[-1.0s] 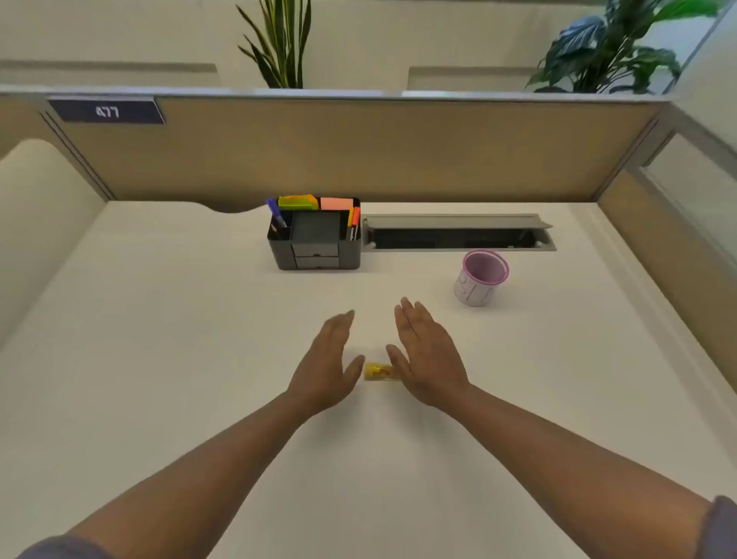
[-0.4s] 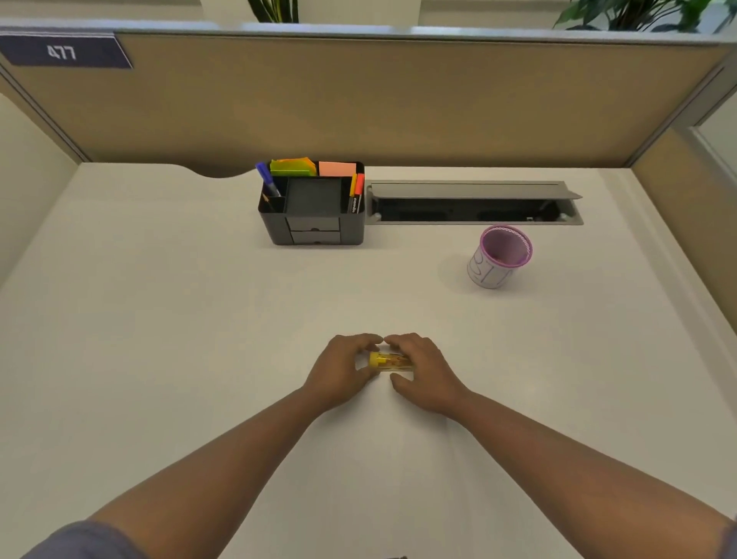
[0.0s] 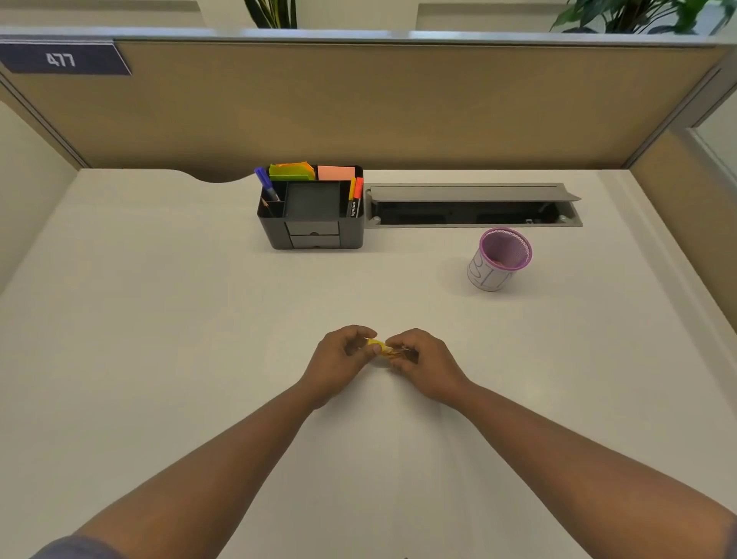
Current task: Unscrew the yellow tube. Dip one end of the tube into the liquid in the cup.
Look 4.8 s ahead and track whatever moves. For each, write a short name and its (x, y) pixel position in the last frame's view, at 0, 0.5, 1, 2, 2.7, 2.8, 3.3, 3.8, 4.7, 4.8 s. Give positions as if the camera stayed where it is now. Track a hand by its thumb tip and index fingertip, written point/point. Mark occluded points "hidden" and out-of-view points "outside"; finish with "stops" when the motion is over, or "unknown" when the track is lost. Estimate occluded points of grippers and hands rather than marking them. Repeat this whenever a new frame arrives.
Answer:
clear yellow tube: (389, 349) (389, 347) (390, 348) (391, 341) (478, 281) (499, 271) (518, 263) (519, 262) (520, 242) (519, 237)
yellow tube cap: (373, 343) (373, 340) (375, 341) (368, 329) (385, 319) (390, 316) stops
left hand: (379, 348)/(378, 339) (374, 350)/(378, 334) (375, 348)/(380, 332) (367, 335)/(372, 326) (387, 324)/(390, 318) stops
right hand: (394, 362)/(388, 345) (391, 357)/(384, 343) (392, 357)/(383, 344) (395, 356)/(393, 344) (478, 294)/(480, 279) (498, 281)/(500, 267) (513, 269)/(526, 255) (515, 267)/(525, 253) (520, 240)/(525, 229) (516, 239)/(531, 217)

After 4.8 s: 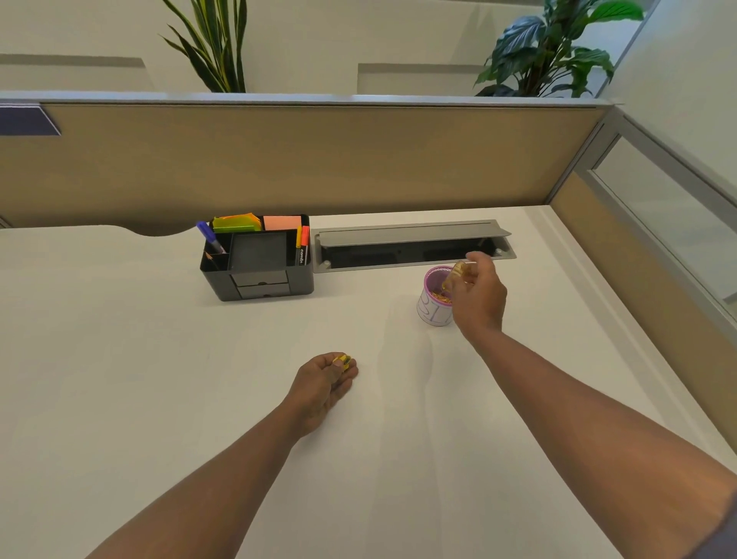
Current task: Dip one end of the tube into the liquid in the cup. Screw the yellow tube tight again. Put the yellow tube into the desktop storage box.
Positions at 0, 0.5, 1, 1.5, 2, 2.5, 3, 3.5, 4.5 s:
clear yellow tube: (456, 275) (461, 271) (391, 325) (331, 355) (332, 356) (329, 358) (324, 339) (269, 256) (257, 253)
yellow tube cap: (344, 360) (343, 360) (331, 353) (309, 359) (314, 359) (310, 359) (308, 334) (255, 255) (240, 250)
left hand: (341, 364)/(348, 360) (342, 363)/(349, 360) (332, 358)/(332, 347) (308, 364)/(310, 349) (311, 360)/(314, 348) (308, 361)/(313, 349) (281, 371)/(285, 353) (256, 352)/(272, 325) (259, 337)/(272, 315)
right hand: (455, 277)/(466, 255) (461, 278)/(473, 252) (402, 321)/(405, 313) (346, 351)/(348, 343) (348, 356)/(347, 349) (341, 361)/(342, 354) (335, 348)/(335, 339) (285, 260)/(279, 254) (279, 260)/(271, 240)

